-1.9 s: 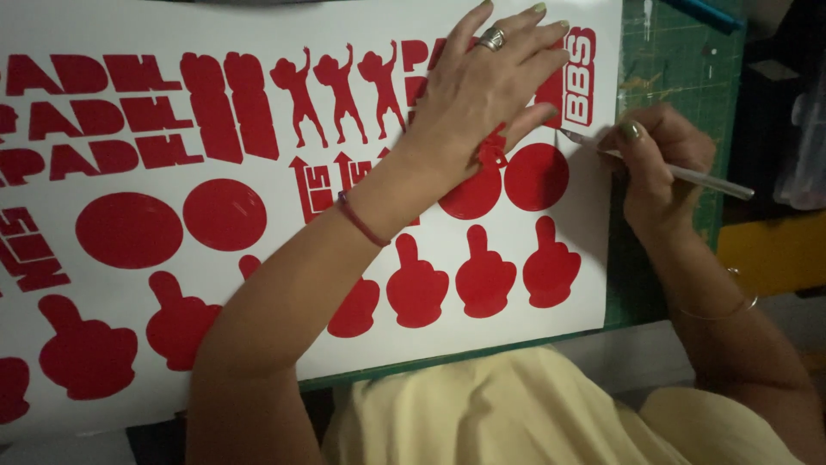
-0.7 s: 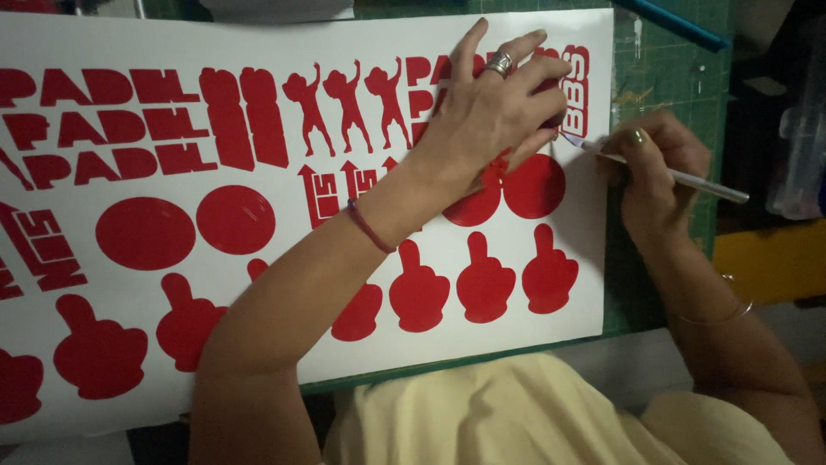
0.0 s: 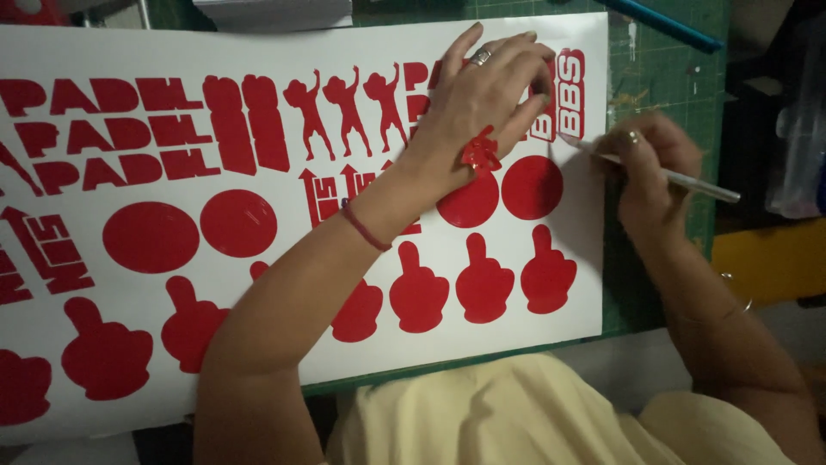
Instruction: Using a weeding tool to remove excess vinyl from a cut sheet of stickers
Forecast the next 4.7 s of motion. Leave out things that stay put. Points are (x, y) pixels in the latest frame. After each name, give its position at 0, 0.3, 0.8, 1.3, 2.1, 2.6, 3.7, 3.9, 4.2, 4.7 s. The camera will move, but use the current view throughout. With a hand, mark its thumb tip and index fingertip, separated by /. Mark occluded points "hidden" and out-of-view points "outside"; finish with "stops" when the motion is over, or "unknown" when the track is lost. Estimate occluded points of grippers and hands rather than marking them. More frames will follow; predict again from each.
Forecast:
silver craft knife: (654, 171) (656, 141) (658, 164) (659, 190) (659, 137) (658, 130) (644, 134) (642, 135) (651, 133) (646, 140)
left hand: (544, 100)/(547, 95) (542, 96)/(549, 82) (536, 98)/(550, 83) (514, 83)/(556, 69) (529, 99)/(547, 96) (532, 100)/(549, 93) (537, 101)/(555, 73) (540, 97)/(551, 76) (538, 97)/(537, 86) (530, 82)/(540, 65)
right hand: (623, 134)/(603, 146) (628, 102)/(618, 104) (575, 72)/(575, 84) (567, 160)/(554, 130) (620, 95)/(610, 117) (619, 93)/(609, 113) (609, 97)/(594, 109) (605, 99)/(589, 108) (608, 96)/(594, 108) (610, 75)/(590, 72)

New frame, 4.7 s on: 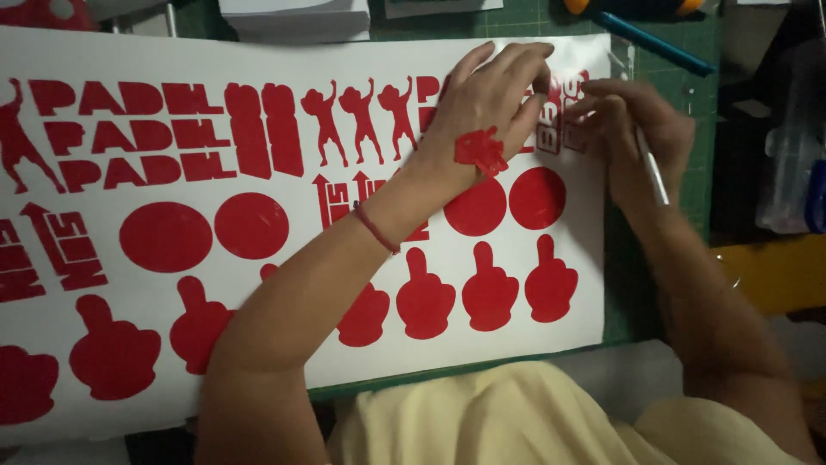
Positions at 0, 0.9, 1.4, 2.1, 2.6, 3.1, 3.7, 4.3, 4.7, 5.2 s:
silver craft knife: (645, 155) (524, 193) (664, 125) (652, 120) (650, 119) (636, 130) (642, 126) (632, 142) (611, 116) (527, 198)
clump of red vinyl scraps: (479, 150) (475, 145) (484, 152) (486, 159) (490, 164) (479, 148) (469, 137) (456, 128) (464, 136) (467, 139)
left hand: (536, 97)/(546, 81) (518, 94)/(553, 56) (516, 93)/(554, 65) (519, 98)/(550, 81) (526, 108)/(553, 91) (539, 100)/(552, 84) (541, 90)/(545, 80) (537, 72)/(545, 57) (547, 89)/(552, 72) (535, 104)/(553, 86)
right hand: (612, 93)/(592, 90) (504, 163)/(478, 153) (639, 81)/(599, 76) (619, 77)/(604, 104) (613, 80)/(599, 103) (602, 86)/(584, 102) (613, 92)/(613, 92) (603, 82)/(586, 75) (571, 86)/(577, 72) (488, 153)/(484, 147)

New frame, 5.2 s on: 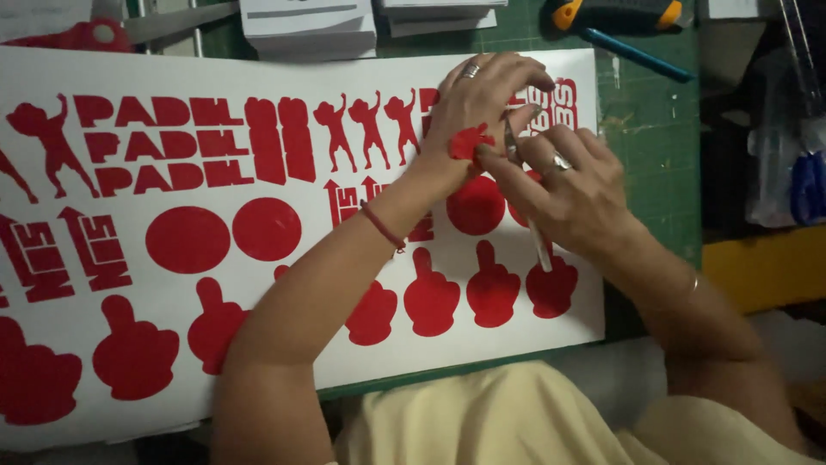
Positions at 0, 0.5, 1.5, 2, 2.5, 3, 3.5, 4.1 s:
silver craft knife: (527, 194) (616, 207) (630, 155) (636, 135) (638, 122) (621, 131) (598, 144) (599, 142)
clump of red vinyl scraps: (469, 145) (473, 155) (455, 132) (448, 163) (440, 196) (458, 180) stops
left hand: (531, 110)/(546, 93) (526, 108)/(544, 86) (535, 146)/(539, 63) (517, 83)/(464, 93) (507, 176)/(500, 94) (513, 150)/(497, 78) (518, 149)/(503, 64) (522, 152)/(502, 63)
right hand: (489, 154)/(485, 148) (553, 180)/(549, 113) unknown

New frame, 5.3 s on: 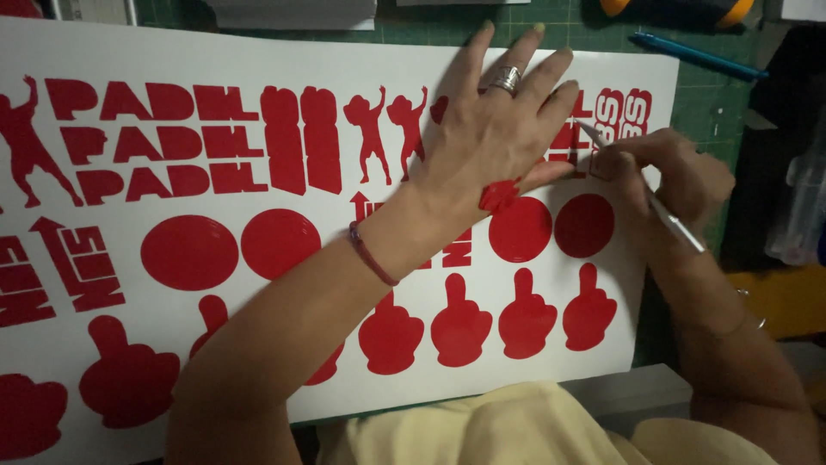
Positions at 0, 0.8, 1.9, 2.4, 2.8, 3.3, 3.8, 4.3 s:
silver craft knife: (645, 192) (631, 192) (625, 186) (631, 192) (664, 172) (662, 175) stops
clump of red vinyl scraps: (498, 196) (497, 198) (486, 171) (482, 166) stops
left hand: (581, 166)/(569, 80) (563, 161)/(571, 103) (546, 118)/(577, 90) (558, 116)/(565, 96) (552, 110)/(561, 95) (539, 106)/(561, 97) (532, 108)/(565, 95) (533, 105)/(566, 92)
right hand: (614, 140)/(617, 152) (603, 154)/(611, 157) (590, 146)/(601, 141) (590, 176)/(601, 166) (647, 130)/(627, 139) (646, 132)/(628, 140) (644, 136)/(625, 142) (637, 138)/(622, 142)

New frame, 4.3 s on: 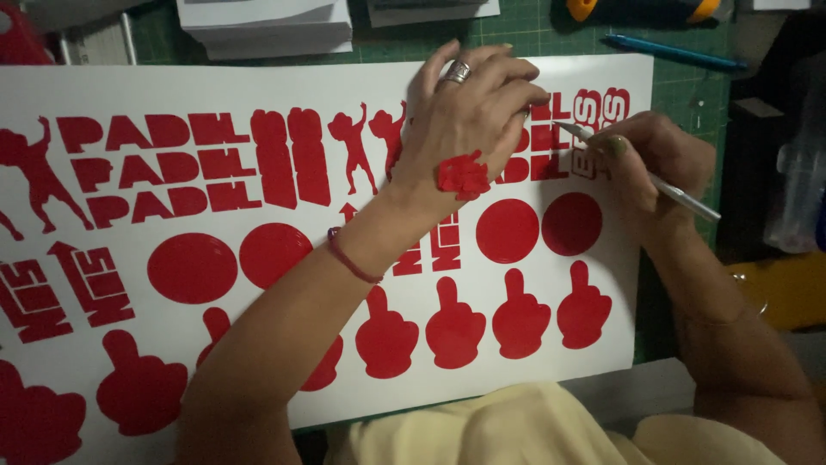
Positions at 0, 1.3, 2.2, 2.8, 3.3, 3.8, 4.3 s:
silver craft knife: (641, 173) (643, 169) (636, 163) (651, 163) (650, 153) stops
left hand: (511, 111)/(541, 97) (523, 123)/(544, 106) (530, 125)/(553, 108) (533, 123)/(535, 101) (532, 118)/(539, 101) (532, 123)/(547, 99) (537, 133)/(553, 109)
right hand: (617, 136)/(603, 141) (621, 132)/(606, 139) (612, 128)/(599, 137) (626, 143)/(604, 140) (628, 116)/(612, 124) (623, 115)/(608, 124) (622, 116)/(605, 119)

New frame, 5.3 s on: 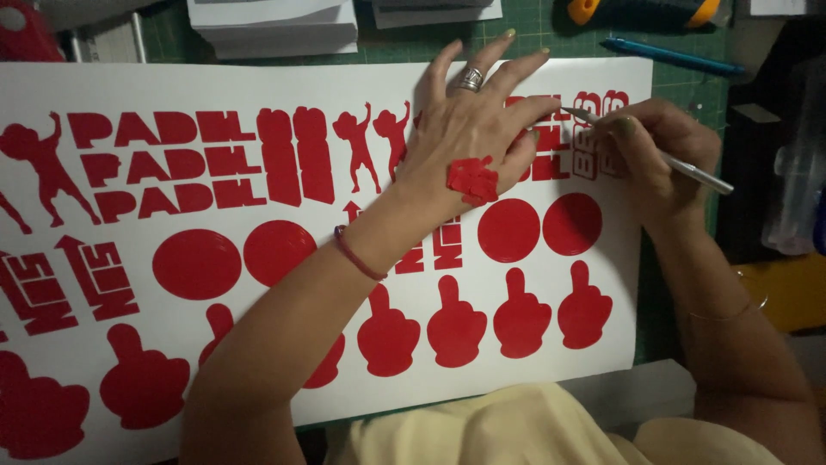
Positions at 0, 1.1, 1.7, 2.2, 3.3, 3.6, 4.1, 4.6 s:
silver craft knife: (649, 151) (660, 145) (697, 125) (672, 122) (659, 128) (650, 146) (672, 127) (665, 126)
left hand: (525, 130)/(551, 109) (531, 132)/(559, 92) (529, 133)/(554, 99) (527, 129)/(551, 108) (530, 126)/(557, 98) (537, 125)/(544, 99) (531, 115)/(535, 106) (507, 111)/(535, 105)
right hand: (625, 118)/(607, 128) (639, 115)/(615, 118) (648, 71)/(627, 101) (633, 77)/(611, 106) (622, 83)/(602, 102) (614, 108)/(595, 121) (623, 86)/(602, 110) (616, 84)/(595, 109)

